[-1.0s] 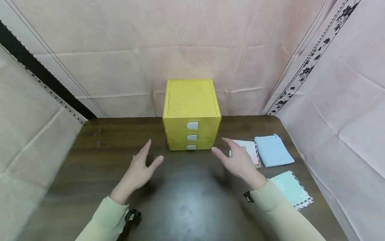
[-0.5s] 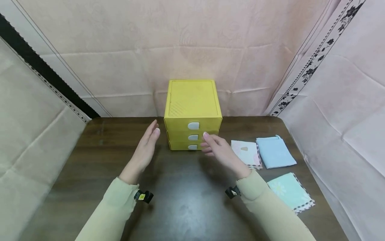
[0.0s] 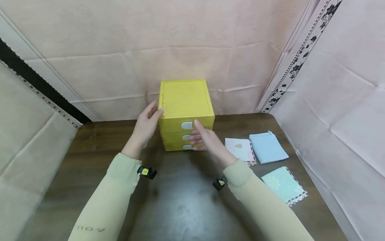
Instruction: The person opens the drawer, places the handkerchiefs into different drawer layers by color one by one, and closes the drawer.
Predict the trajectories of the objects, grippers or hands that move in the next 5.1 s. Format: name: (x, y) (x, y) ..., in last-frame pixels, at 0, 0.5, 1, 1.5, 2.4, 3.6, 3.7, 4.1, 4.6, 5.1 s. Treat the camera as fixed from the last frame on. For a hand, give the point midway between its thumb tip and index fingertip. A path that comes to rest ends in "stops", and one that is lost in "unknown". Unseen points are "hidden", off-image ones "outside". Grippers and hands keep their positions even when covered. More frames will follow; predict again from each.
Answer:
yellow drawer with white handle: (187, 124) (187, 124) (187, 124) (187, 124) (188, 130) (189, 145) stops
right hand: (191, 128) (186, 127) (185, 127) (186, 126) (188, 134) (190, 163) (190, 163) (191, 162) (214, 159) (231, 142)

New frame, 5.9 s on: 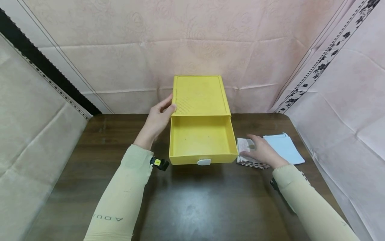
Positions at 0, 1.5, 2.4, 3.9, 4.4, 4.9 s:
white and pink patterned handkerchief: (249, 152) (250, 161) (249, 165) (254, 114) (201, 125) (205, 138)
right hand: (242, 144) (248, 150) (249, 156) (258, 106) (206, 118) (211, 128)

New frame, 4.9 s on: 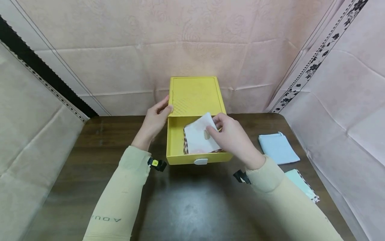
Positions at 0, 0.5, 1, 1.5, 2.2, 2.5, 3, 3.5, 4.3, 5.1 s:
yellow drawer with white handle: (200, 155) (200, 155) (200, 155) (200, 155) (200, 155) (200, 155) (201, 155) (201, 149) (198, 129) (197, 122)
right hand: (208, 128) (212, 128) (218, 126) (239, 139) (211, 177) (199, 173) (196, 165) (198, 157) (195, 134) (194, 128)

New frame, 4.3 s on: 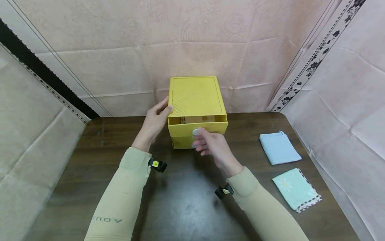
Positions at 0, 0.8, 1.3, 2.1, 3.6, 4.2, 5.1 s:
yellow drawer with white handle: (189, 139) (189, 139) (189, 139) (195, 135) (196, 136) (197, 144) (197, 151)
right hand: (195, 134) (194, 128) (196, 136) (195, 137) (195, 139) (196, 153) (197, 168)

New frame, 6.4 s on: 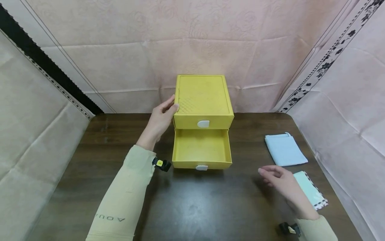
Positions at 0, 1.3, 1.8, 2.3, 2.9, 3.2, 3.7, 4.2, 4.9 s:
mint green daisy handkerchief: (309, 189) (299, 193) (298, 191) (294, 189) (287, 186) (285, 164) (269, 147) (246, 140) (206, 144)
right hand: (260, 168) (302, 184) (301, 183) (297, 181) (288, 174) (290, 160) (277, 142) (253, 132) (212, 137)

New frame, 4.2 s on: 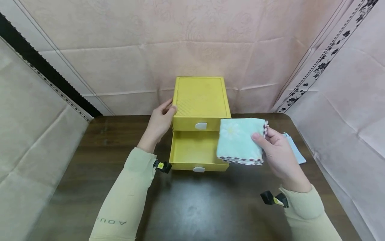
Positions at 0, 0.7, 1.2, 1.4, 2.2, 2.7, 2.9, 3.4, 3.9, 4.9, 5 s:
yellow drawer with white handle: (199, 153) (199, 153) (199, 153) (199, 153) (199, 153) (199, 153) (199, 153) (199, 153) (203, 164) (202, 150) (201, 148)
mint green daisy handkerchief: (242, 141) (202, 144) (195, 147) (195, 147) (201, 147) stops
right hand: (249, 133) (209, 138) (204, 140) (205, 139) (211, 139) (208, 156) (205, 165) (201, 175) (201, 173) (201, 158) (201, 156)

